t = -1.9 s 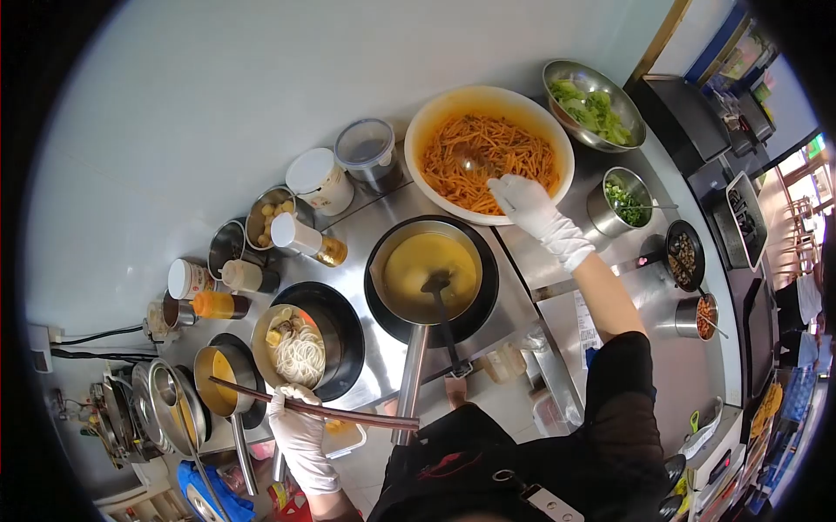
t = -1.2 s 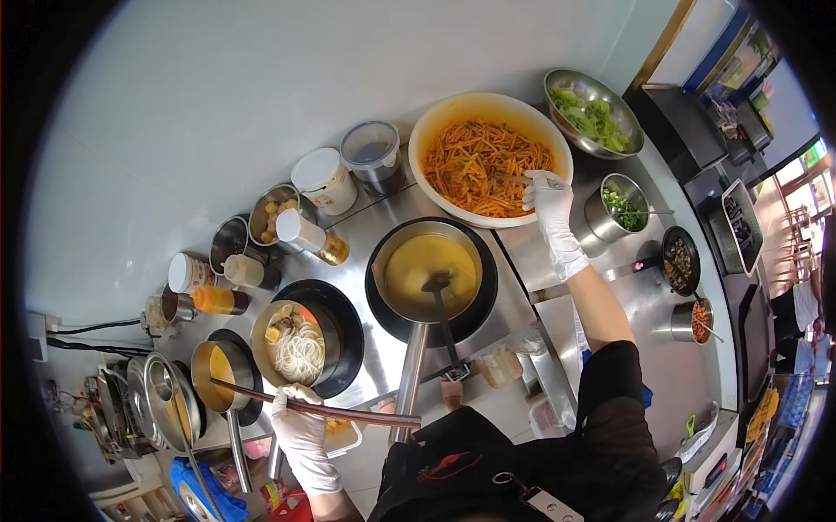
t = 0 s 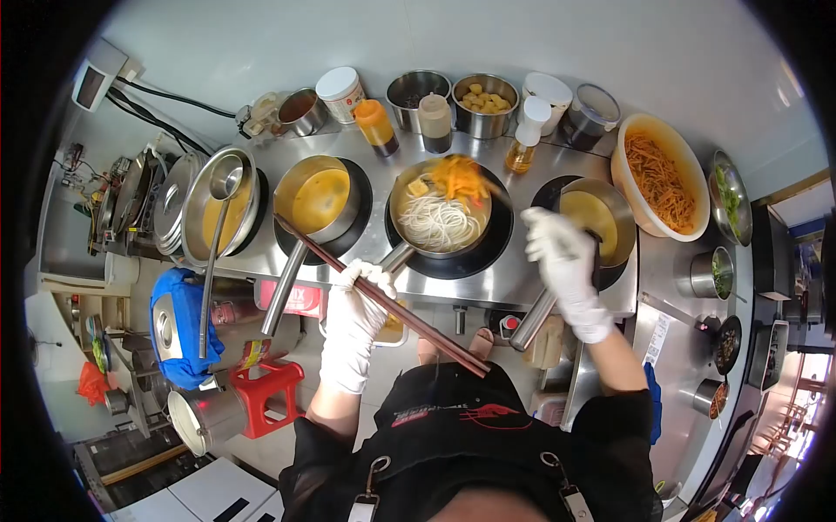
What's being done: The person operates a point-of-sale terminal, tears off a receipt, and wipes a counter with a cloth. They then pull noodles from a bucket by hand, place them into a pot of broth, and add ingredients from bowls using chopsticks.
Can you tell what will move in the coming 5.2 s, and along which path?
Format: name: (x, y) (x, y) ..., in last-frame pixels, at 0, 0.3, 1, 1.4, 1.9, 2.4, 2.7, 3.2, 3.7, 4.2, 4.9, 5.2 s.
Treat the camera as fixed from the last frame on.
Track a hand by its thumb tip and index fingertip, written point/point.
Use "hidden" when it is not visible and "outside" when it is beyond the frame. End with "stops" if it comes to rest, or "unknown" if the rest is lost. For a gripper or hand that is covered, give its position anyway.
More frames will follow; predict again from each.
pair of long brown wooden chopsticks: (381, 299) (385, 294) (474, 263) (480, 293) (497, 268) (476, 275) (469, 271) (484, 259) (491, 273) (501, 270) (487, 270) (486, 269)
small steel serving ladle: (494, 189) (486, 179) hidden hidden (679, 220) stops
left hand: (359, 261)/(363, 270) (366, 256)/(370, 268) (453, 224)/(481, 235) (471, 246)/(502, 253) (360, 301)/(344, 275) (368, 310)/(352, 299) (365, 313)/(355, 306) (369, 308)/(358, 301) (371, 310)/(356, 290) (370, 312)/(356, 284) (370, 311)/(354, 296) (370, 310)/(353, 296)
right hand: (539, 229)/(530, 218) (531, 238)/(528, 223) (671, 237)/(673, 235) (504, 334)/(504, 290) (490, 266)/(488, 257) (462, 275)/(463, 259) (470, 269)/(467, 258) (486, 257)/(483, 248) (476, 268)/(476, 258) (490, 264)/(489, 256) (472, 264)/(475, 256) (473, 262)/(476, 255)

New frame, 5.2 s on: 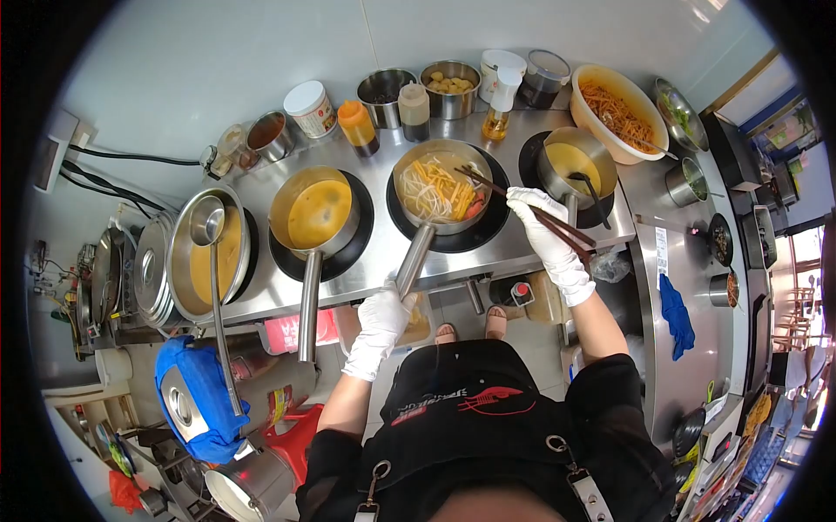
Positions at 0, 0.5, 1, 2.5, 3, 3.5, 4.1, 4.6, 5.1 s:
pair of long brown wooden chopsticks: (528, 207) (543, 205) (557, 218) (701, 202) (604, 191) (578, 200) (624, 249) (625, 246) (538, 197)
long-handled steel saucepan of noodles: (441, 187) (441, 186) (446, 186) (503, 172) (457, 181) (445, 190) stops
left hand: (415, 296)/(391, 289) (413, 298)/(387, 275) (416, 298)/(394, 287) (528, 249)/(521, 237) (433, 281)/(410, 270) (487, 287)/(491, 300) (484, 272)/(472, 275) (486, 278)/(475, 282) (355, 343)/(361, 338)
right hand: (515, 206)/(515, 198) (522, 196)/(521, 198) (541, 215)/(536, 208) (714, 207)/(705, 198) (602, 190)/(600, 184) (578, 195)/(569, 190) (645, 249)/(633, 242) (637, 250)/(631, 241) (524, 198)/(520, 191)

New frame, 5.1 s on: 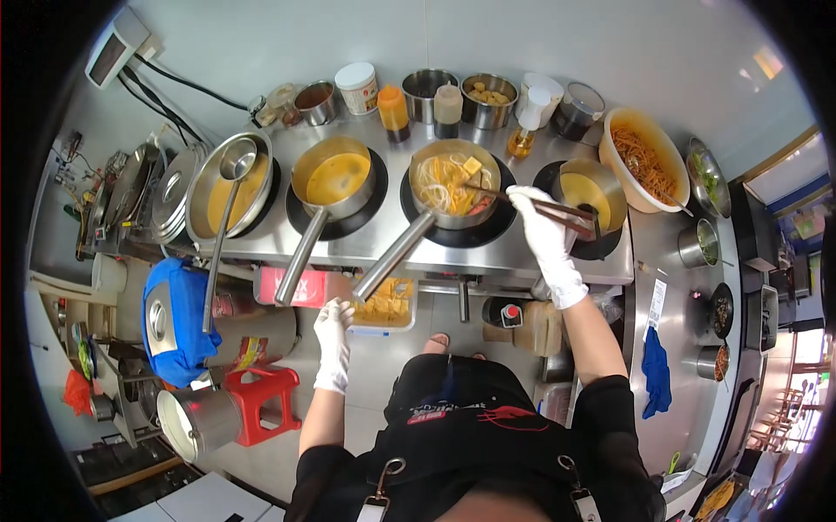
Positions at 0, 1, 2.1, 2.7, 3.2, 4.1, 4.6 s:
pair of long brown wooden chopsticks: (529, 202) (517, 177) (518, 200) (525, 200) (527, 203) (508, 209) (530, 194)
left hand: (332, 301)/(339, 299) (377, 275)/(376, 267) (376, 278)/(375, 271) (376, 278)/(374, 271) (378, 279)/(374, 271) (371, 279)/(370, 272) (380, 279)/(375, 270)
right hand: (515, 199)/(514, 193) (500, 166)/(497, 169) (507, 193)/(506, 188) (516, 192)/(515, 188) (518, 198)/(517, 192) (494, 203)/(491, 201) (511, 182)/(511, 190)

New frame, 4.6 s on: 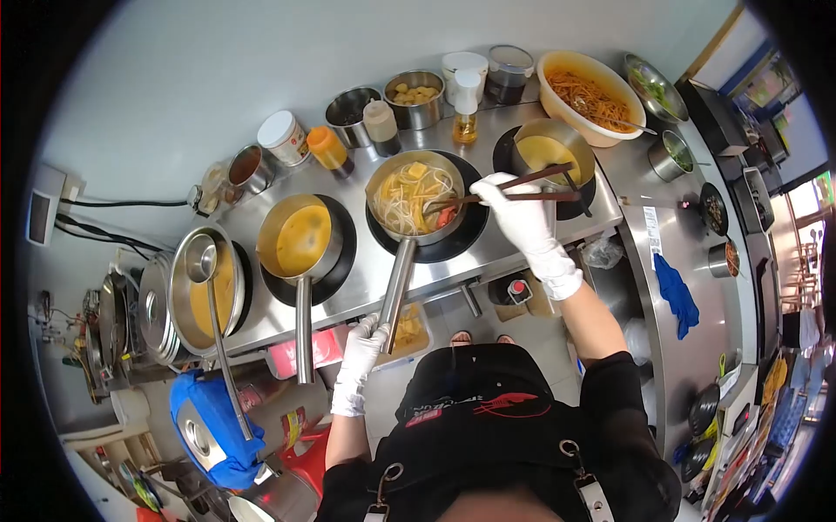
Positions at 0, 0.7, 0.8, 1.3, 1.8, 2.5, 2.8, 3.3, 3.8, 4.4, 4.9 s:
pair of long brown wooden chopsticks: (503, 193) (468, 194) (457, 211) (504, 190) (537, 201) (500, 191) (490, 170) (471, 167) (446, 186) (485, 218) (438, 212)
left hand: (388, 326)/(378, 317) (389, 327)/(379, 317) (389, 326)/(378, 316) (391, 326)/(380, 316) (392, 325)/(381, 315) (402, 329)/(397, 315) (402, 329)/(393, 313) (402, 329)/(392, 311) (401, 331)/(399, 317) (422, 343)/(405, 325) (389, 334)/(371, 315)
right hand: (480, 189)/(483, 196) (454, 195)/(450, 189) (441, 215)/(437, 208) (490, 183)/(487, 188) (575, 194)/(558, 190) (479, 189)/(479, 191) (463, 169)/(469, 171) (444, 167)/(458, 170) (440, 199)/(436, 189) (462, 231)/(468, 213) (428, 232)/(419, 224)

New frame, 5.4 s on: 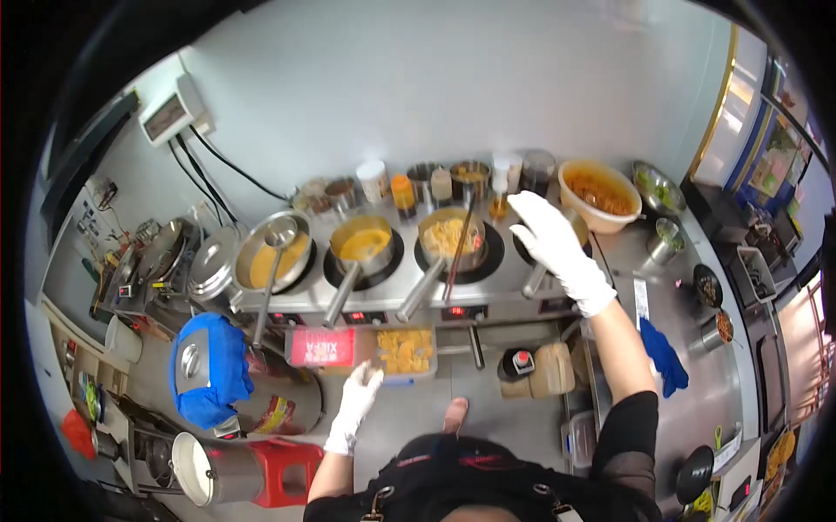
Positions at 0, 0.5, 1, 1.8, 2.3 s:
left hand: (380, 376)/(366, 362) (320, 392)/(312, 380) (246, 400)/(248, 395) (252, 378)/(256, 375) (288, 378)/(292, 370)

